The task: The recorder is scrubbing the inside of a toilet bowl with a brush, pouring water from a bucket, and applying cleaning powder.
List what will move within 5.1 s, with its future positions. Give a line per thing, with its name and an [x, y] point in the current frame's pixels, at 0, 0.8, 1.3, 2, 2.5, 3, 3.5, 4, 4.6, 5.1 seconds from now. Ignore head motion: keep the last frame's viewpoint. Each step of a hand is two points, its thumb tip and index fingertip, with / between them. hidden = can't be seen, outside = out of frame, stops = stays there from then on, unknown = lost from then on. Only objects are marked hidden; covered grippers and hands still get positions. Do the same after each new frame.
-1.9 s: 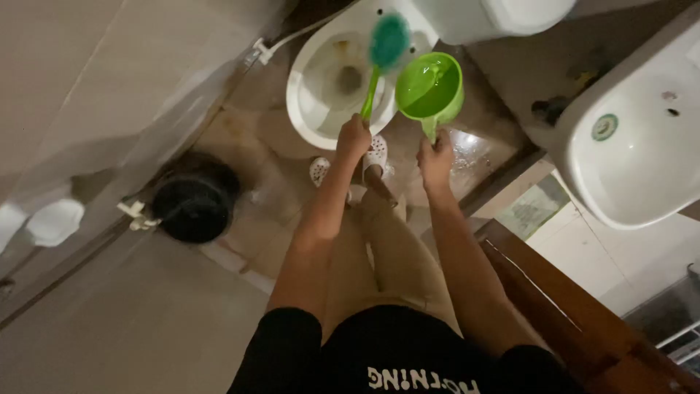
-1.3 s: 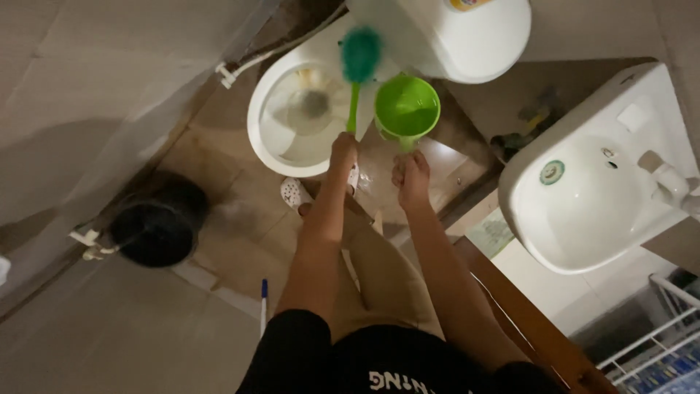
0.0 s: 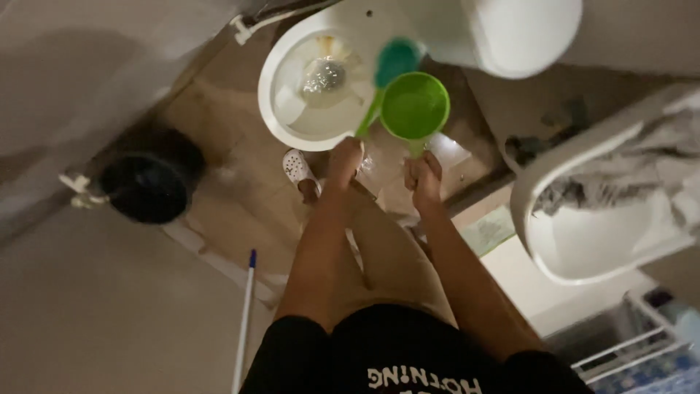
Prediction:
toilet brush with teal head and green handle: [381, 91] [345, 135] [328, 138] [316, 141] [334, 131] [341, 132] [336, 146] [306, 187] [235, 191] [215, 185]
green plastic water dipper: [415, 108] [406, 127] [381, 153] [380, 131] [391, 108] [299, 118] [230, 152] [205, 146] [195, 130] [200, 165]
left hand: [357, 144]/[355, 147] [330, 159]/[330, 156] [332, 167]/[327, 157] [330, 173]/[319, 166] [334, 156]/[336, 162] [352, 185]/[362, 187] [320, 213]/[325, 215] [311, 205]/[321, 211] [263, 214]/[269, 212] [229, 210]/[263, 202]
right hand: [413, 163]/[423, 166] [410, 171]/[415, 173] [383, 182]/[390, 182] [392, 170]/[397, 173] [400, 157]/[400, 160] [314, 163]/[311, 158] [207, 206]/[212, 201] [164, 204]/[170, 203] [147, 184]/[150, 175] [262, 202]/[276, 194]

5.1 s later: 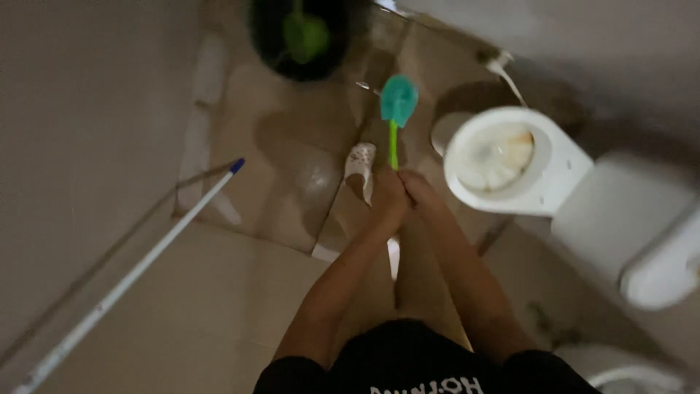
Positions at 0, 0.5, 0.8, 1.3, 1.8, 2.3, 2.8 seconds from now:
toilet brush with teal head and green handle: [394, 125] [494, 186] [486, 195] [511, 168] [531, 164] [528, 175] [513, 181]
left hand: [390, 156]/[404, 173] [470, 267]/[462, 240] [458, 244]/[450, 238] [510, 222]/[504, 228] [516, 188]/[492, 186] [525, 206]/[495, 197] [527, 216]/[514, 205]
right hand: [392, 168]/[395, 169] [484, 246]/[487, 240] [481, 235]/[484, 227] [506, 196]/[496, 192] [522, 172]/[506, 176] [506, 204]/[496, 205] [489, 211]/[484, 214]

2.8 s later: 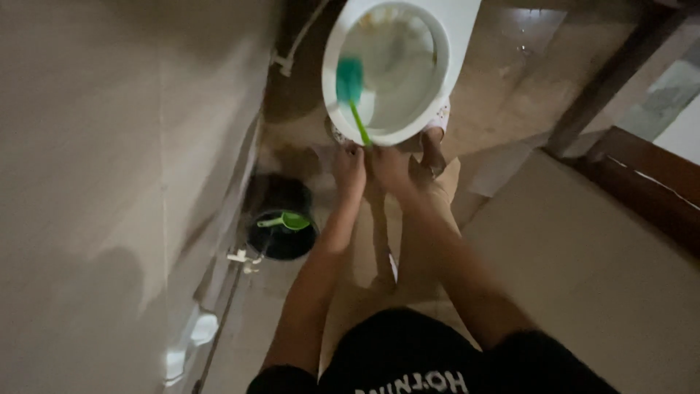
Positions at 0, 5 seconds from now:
toilet brush with teal head and green handle: [353, 105] [403, 66]
left hand: [357, 147]/[350, 144] [378, 135]/[388, 138]
right hand: [368, 151]/[373, 154] [403, 107]/[406, 106]

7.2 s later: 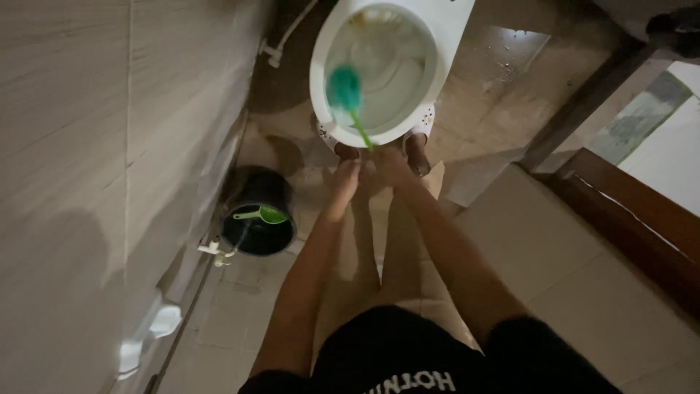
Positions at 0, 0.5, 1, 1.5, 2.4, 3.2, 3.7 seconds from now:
toilet brush with teal head and green handle: [353, 113] [356, 64] [346, 69] [374, 60] [367, 47] [343, 99] [367, 72]
left hand: [362, 158]/[364, 162] [352, 159]/[352, 160] [352, 156]/[344, 157] [344, 157]/[355, 160] [343, 152]/[345, 151] [335, 149]/[341, 156] [342, 157]/[339, 161]
right hand: [377, 156]/[378, 158] [364, 107]/[366, 126] [374, 120]/[367, 129] [378, 103]/[381, 113] [385, 81]/[384, 101] [361, 146]/[362, 143] [373, 105]/[374, 122]

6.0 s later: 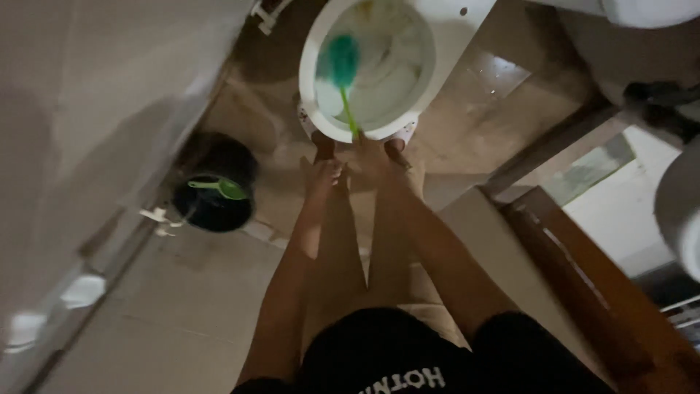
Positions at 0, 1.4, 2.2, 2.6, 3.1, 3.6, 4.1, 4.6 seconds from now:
toilet brush with teal head and green handle: [343, 91] [321, 42] [350, 62] [368, 43] [363, 66] [394, 64] [344, 62] [361, 43]
left hand: [331, 161]/[336, 165] [335, 165]/[345, 162] [355, 154]/[361, 155] [364, 140]/[367, 143] [364, 140]/[368, 144] [358, 128]/[372, 131] [378, 76]/[388, 85] [391, 87]/[392, 93]
right hand: [358, 142]/[363, 142] [338, 88]/[343, 96] [390, 80]/[402, 82] [396, 48]/[403, 52] [394, 80]/[403, 89] [422, 117]/[416, 93] [374, 102]/[383, 93] [354, 90]/[363, 90]

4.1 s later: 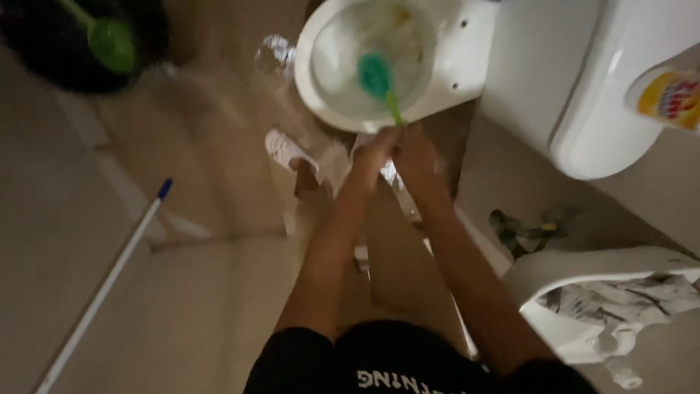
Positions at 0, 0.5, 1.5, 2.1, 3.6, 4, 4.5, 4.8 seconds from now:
toilet brush with teal head and green handle: [388, 97] [403, 87] [409, 100] [391, 85] [404, 69] [399, 74] [345, 68] [330, 93]
left hand: [406, 124]/[402, 132] [410, 137]/[405, 141] [386, 137]/[389, 138] [386, 119]/[379, 110] [406, 99]/[402, 103] [393, 98]/[384, 106] [331, 120]/[324, 98] [315, 124]/[315, 103]
right hand: [397, 145]/[406, 141] [411, 139]/[409, 138] [409, 123]/[400, 131] [388, 116]/[374, 135] [405, 111]/[396, 114] [394, 111]/[399, 106] [360, 119]/[351, 126] [335, 121]/[336, 125]

